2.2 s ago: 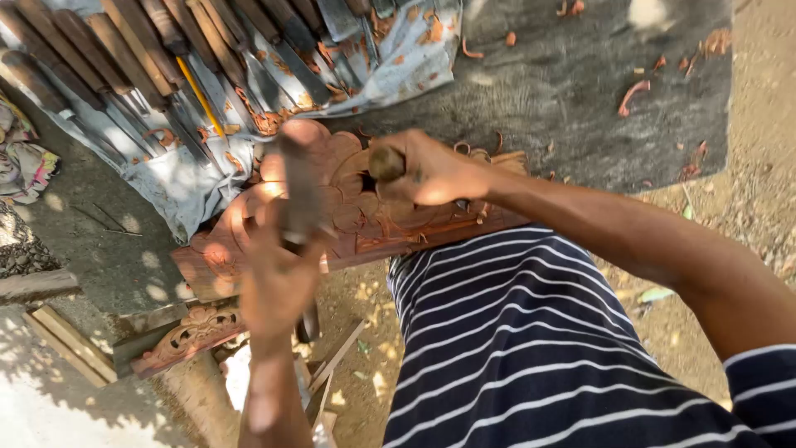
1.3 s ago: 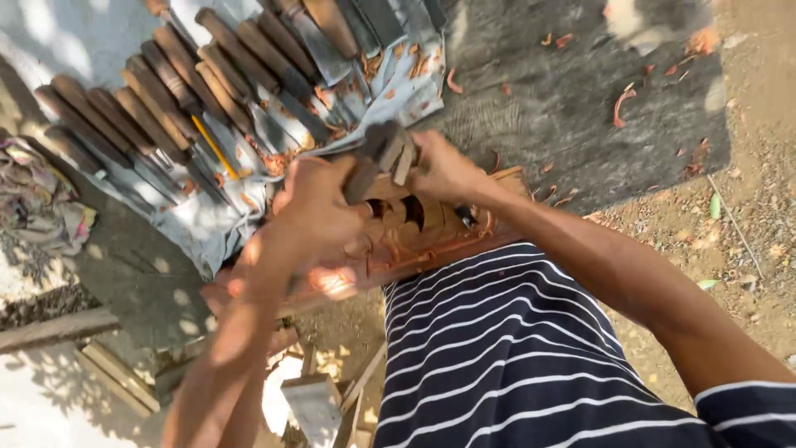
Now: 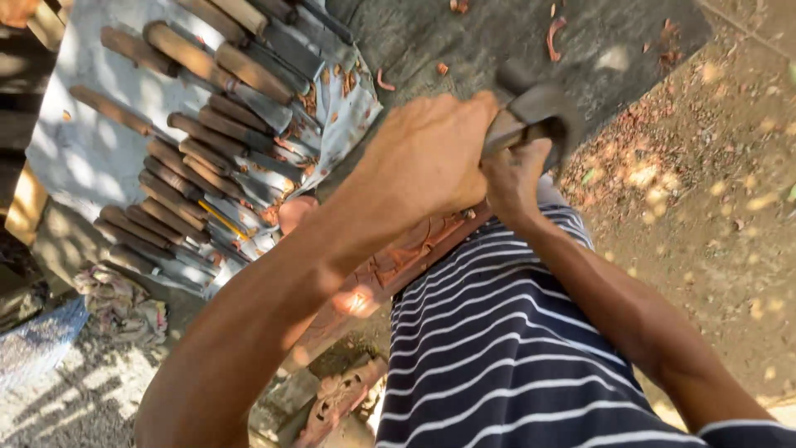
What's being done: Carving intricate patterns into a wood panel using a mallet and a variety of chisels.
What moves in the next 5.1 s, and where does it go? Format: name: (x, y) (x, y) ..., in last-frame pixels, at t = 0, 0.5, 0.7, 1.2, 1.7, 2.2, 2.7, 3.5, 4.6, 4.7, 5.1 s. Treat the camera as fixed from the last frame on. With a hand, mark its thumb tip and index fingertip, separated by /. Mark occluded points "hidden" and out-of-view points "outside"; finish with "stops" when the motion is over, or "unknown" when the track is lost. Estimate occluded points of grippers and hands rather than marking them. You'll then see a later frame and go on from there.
claw hammer: (491, 134) (615, 62) (570, 106) (533, 155) (472, 77) (418, 148) (458, 107) (360, 232) (583, 70) (522, 130) (458, 104)
narrow dark-bladed chisel: hidden hidden hidden hidden (484, 136) (474, 166) (490, 158) (626, 153) hidden hidden (490, 141)
left hand: (464, 166)/(468, 119) (571, 109)/(599, 40) (558, 139)/(558, 85) (529, 170)/(539, 119) (483, 126)/(471, 68) (406, 173)/(406, 137) (471, 125)/(466, 76) (385, 232)/(362, 204) (580, 115)/(578, 30) (500, 160)/(506, 113) (458, 145)/(443, 96)
right hand: (491, 134)/(488, 131) (503, 163)/(518, 146) (539, 130)/(534, 122) (510, 164)/(534, 154) (469, 122)/(483, 103) (440, 137)/(430, 101) (468, 132)/(480, 133) (625, 97)/(646, 107) (532, 123)/(540, 142) (519, 131)/(528, 133) (478, 122)/(498, 108)

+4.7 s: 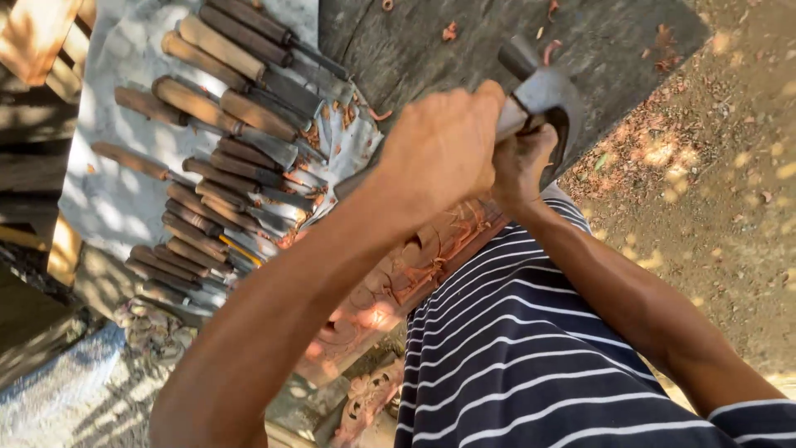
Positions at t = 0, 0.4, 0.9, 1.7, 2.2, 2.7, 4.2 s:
claw hammer: (498, 124) (434, 107) (342, 165) (356, 350) (383, 344) (370, 372) outside
narrow dark-bladed chisel: hidden (473, 139) (405, 170) (541, 239) (482, 289) (509, 303) (490, 326)
left hand: (477, 154)/(477, 109) (435, 145)/(417, 99) (338, 194)/(332, 167) (363, 344)/(344, 345) (389, 341)/(380, 349) (377, 381)/(354, 386) outside
right hand: (503, 127)/(513, 129) (459, 122)/(476, 107) (363, 163)/(365, 147) (509, 287)/(492, 249) (469, 316)/(436, 279) (485, 316)/(486, 288) (456, 320)/(464, 306)

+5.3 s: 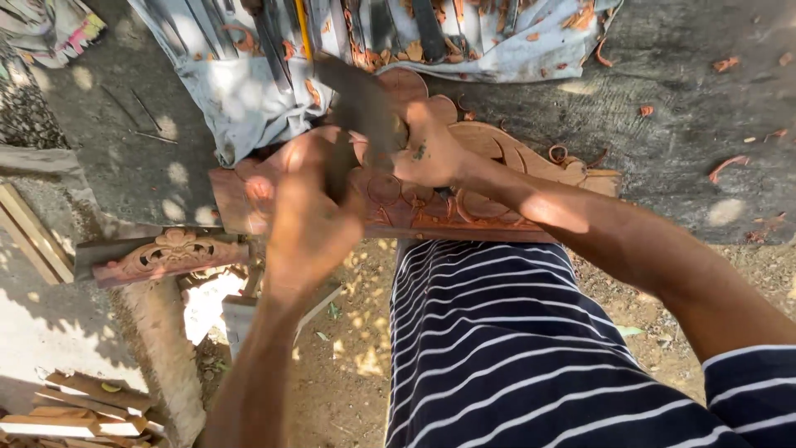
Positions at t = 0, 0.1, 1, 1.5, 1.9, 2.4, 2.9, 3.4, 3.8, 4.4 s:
claw hammer: (342, 156) (349, 167) (296, 248) (271, 242) (261, 243) (260, 247) (259, 240) (230, 227) (222, 208) (267, 197)
narrow dark-bladed chisel: (417, 156) (425, 162) (730, 168) (507, 174) (501, 181) (511, 180) (453, 229) (455, 163) outside outside
left hand: (336, 173)/(321, 150) (348, 188)/(339, 154) (322, 249)/(301, 246) (293, 245)/(276, 248) (285, 243)/(267, 245) (289, 244)/(271, 247) (284, 234)/(276, 232) (260, 225)/(255, 218) (256, 212)/(250, 213) (287, 207)/(279, 195)
right hand: (368, 149)/(382, 147) (376, 143)/(381, 137) (710, 97)/(718, 126) (478, 186)/(512, 148) (481, 184)/(498, 162) (507, 198)/(517, 169) (449, 230)/(449, 209) (447, 129)/(468, 82) outside outside

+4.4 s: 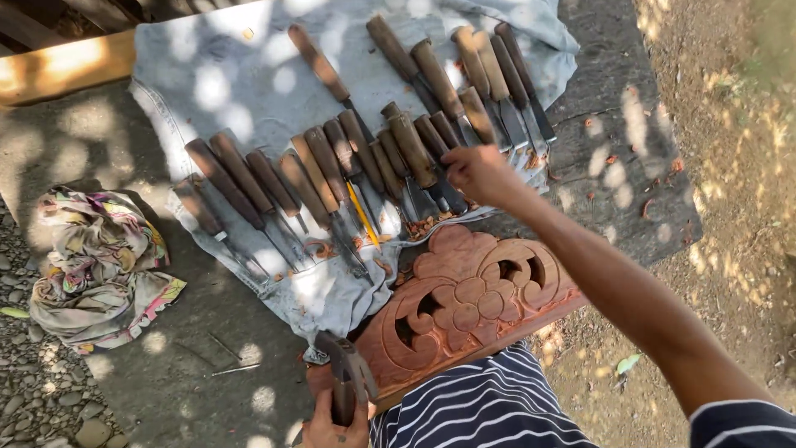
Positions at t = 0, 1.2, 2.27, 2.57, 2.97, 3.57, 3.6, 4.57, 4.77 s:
claw hammer: (345, 392) (330, 373) (360, 388) (368, 392) (383, 395) outside outside outside outside
wide flat chisel: (449, 102) (449, 102) (449, 102) (458, 105) (546, 124) outside outside outside (545, 441)
left hand: (359, 397)/(343, 387) (345, 376)/(328, 368) unknown
right hand: (459, 169)/(448, 154) (495, 122)/(494, 116) (420, 100)/(428, 60) (440, 98)/(458, 85) (542, 103)/(522, 115) outside outside outside outside/(560, 447)

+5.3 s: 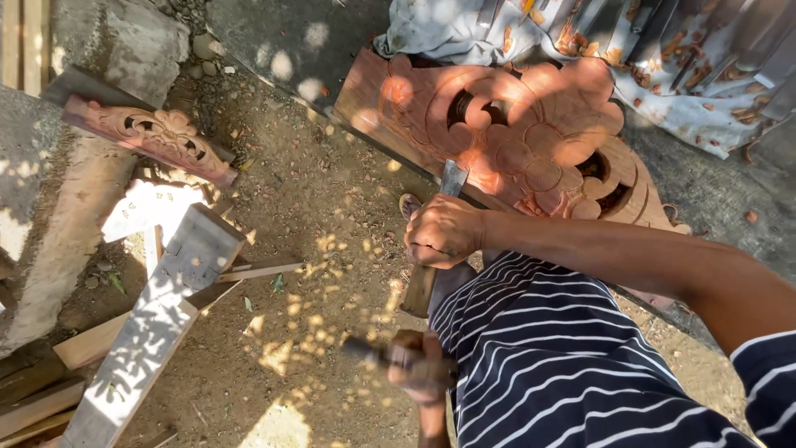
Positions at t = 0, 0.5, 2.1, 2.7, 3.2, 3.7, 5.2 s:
claw hammer: (408, 367) (417, 362) (418, 333) (397, 346) (398, 388) (407, 355) (402, 336)
wide flat chisel: (435, 236) (437, 233) (433, 236) (436, 229) (441, 235) (434, 231) (417, 226)
left hand: (442, 326)/(438, 329) (430, 324)/(417, 328) (435, 332)/(435, 332) (398, 342)/(409, 338) (430, 341)/(424, 352) (428, 309)/(424, 309) (385, 335)/(396, 332)
right hand: (418, 257)/(430, 245) (421, 246)/(434, 237) (414, 251)/(425, 248) (412, 243)/(426, 243) (419, 249)/(438, 245) (415, 235)/(440, 233) (395, 231)/(407, 233)

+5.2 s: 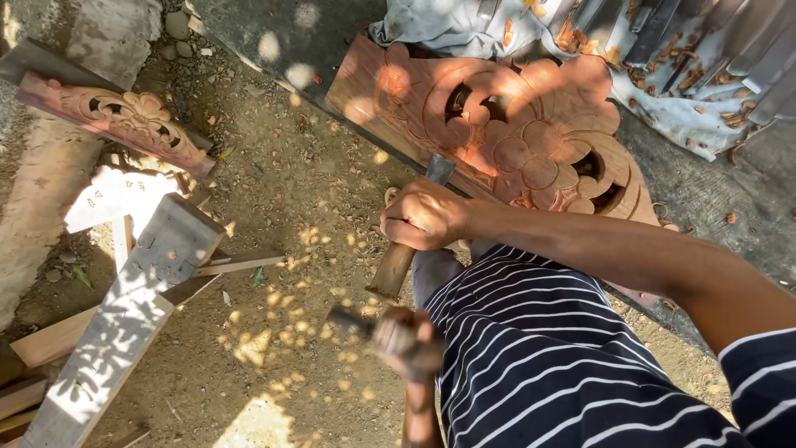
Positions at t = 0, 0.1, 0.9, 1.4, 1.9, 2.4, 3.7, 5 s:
claw hammer: (392, 339) (391, 327) (385, 335) (377, 323) (369, 322) (363, 305) (390, 403) (450, 409)
wide flat chisel: (412, 227) (413, 227) (424, 230) (491, 140) (507, 69) (495, 161) (486, 265) (506, 268)
left hand: (374, 338)/(386, 335) (377, 325)/(400, 317) (399, 322)/(405, 314) (401, 317)/(399, 315) (394, 309)/(396, 313) (386, 300)/(385, 300) (428, 366)/(423, 376) (468, 367)/(461, 378)
right hand: (389, 232)/(401, 233) (391, 233)/(402, 234) (406, 236)/(421, 235) (480, 159)/(465, 133) (458, 102)/(455, 85) (471, 172)/(488, 155) (465, 273)/(479, 271) (483, 289)/(496, 284)

